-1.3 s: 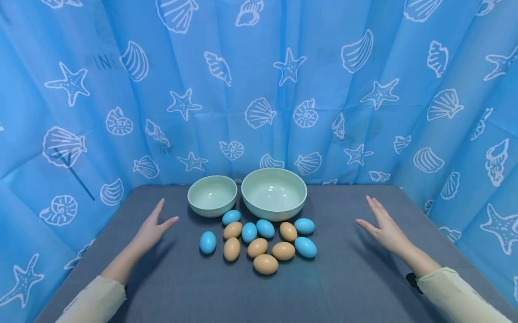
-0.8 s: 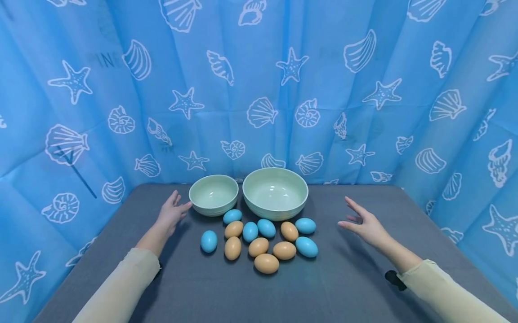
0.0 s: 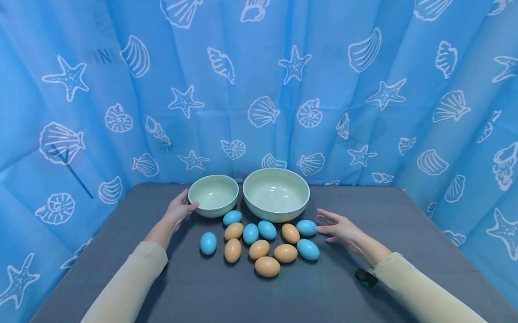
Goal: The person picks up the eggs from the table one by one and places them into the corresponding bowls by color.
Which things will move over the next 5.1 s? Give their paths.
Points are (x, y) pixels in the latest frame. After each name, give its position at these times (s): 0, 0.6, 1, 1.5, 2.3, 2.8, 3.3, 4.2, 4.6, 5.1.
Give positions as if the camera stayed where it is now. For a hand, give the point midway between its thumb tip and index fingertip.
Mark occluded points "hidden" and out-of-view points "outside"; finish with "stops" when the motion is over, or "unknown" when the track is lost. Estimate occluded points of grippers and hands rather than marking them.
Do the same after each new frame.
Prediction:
blue egg: (307, 228) (307, 228) (307, 229) (311, 226) (310, 214) (302, 211) (282, 202) (265, 186) (253, 183) (240, 184)
right hand: (322, 219) (313, 223) (312, 226) (316, 222) (315, 211) (308, 205) (289, 197) (271, 182) (259, 179) (246, 179)

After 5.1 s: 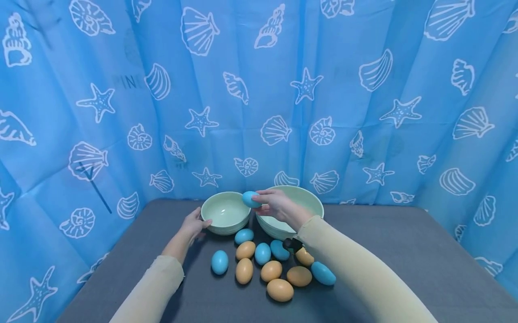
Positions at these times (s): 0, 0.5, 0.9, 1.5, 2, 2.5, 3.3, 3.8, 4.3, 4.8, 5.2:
blue egg: (253, 199) (242, 201) (232, 202) (225, 209) (221, 214) (219, 221) (223, 216) stops
right hand: (258, 195) (248, 197) (238, 198) (232, 205) (227, 210) (224, 218) (237, 206) (260, 204) (292, 211) (314, 221) (328, 231)

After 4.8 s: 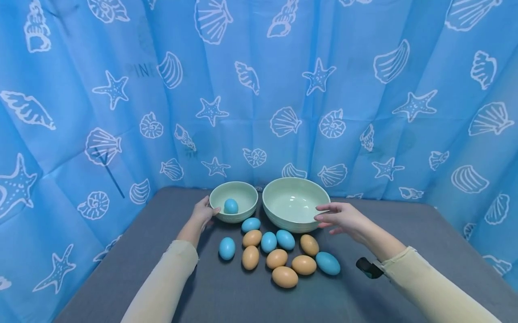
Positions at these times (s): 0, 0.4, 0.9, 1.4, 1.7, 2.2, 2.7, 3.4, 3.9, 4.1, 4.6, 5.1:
blue egg: (328, 263) (328, 263) (328, 263) (328, 263) (327, 261) (326, 262) (329, 263) (335, 238) (323, 226) (319, 221) (311, 215) (296, 209)
right hand: (321, 214) (335, 224) (338, 249) (333, 259) (332, 259) (330, 261) (335, 262) (340, 238) (328, 224) (324, 220) (317, 213) (302, 206)

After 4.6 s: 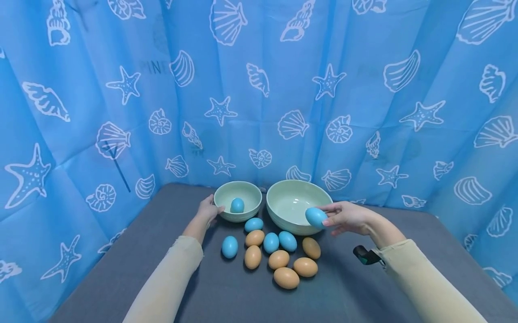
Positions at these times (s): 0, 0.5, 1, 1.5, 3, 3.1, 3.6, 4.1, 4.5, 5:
blue egg: (316, 217) (301, 211) (287, 204) (263, 198) (237, 205) (237, 206) (239, 211) stops
right hand: (322, 216) (306, 208) (292, 202) (269, 195) (244, 207) (245, 208) (247, 208) (256, 200) (270, 197) (287, 213)

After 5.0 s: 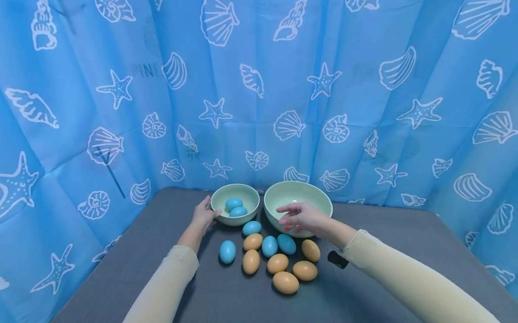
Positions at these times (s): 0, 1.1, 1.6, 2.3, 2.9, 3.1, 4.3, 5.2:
blue egg: (287, 244) (286, 244) (286, 243) (285, 246) (286, 247) (285, 243) (265, 214) (243, 205)
right hand: (284, 216) (290, 244) (290, 245) (289, 249) (288, 247) (288, 244) (272, 210) (249, 203)

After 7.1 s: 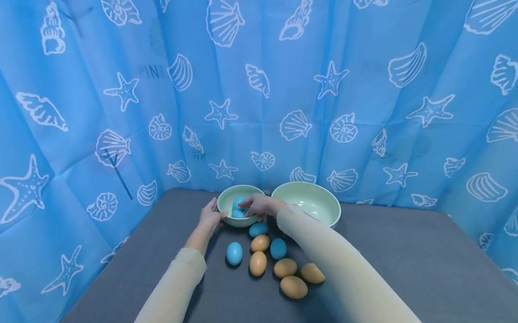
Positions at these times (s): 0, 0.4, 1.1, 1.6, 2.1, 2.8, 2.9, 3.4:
blue egg: (278, 249) (278, 249) (278, 249) (278, 249) (278, 248) (280, 246) (278, 243) (273, 229)
right hand: (246, 210) (261, 205) (281, 230) (283, 240) (282, 245) (283, 244) (281, 242) (278, 225)

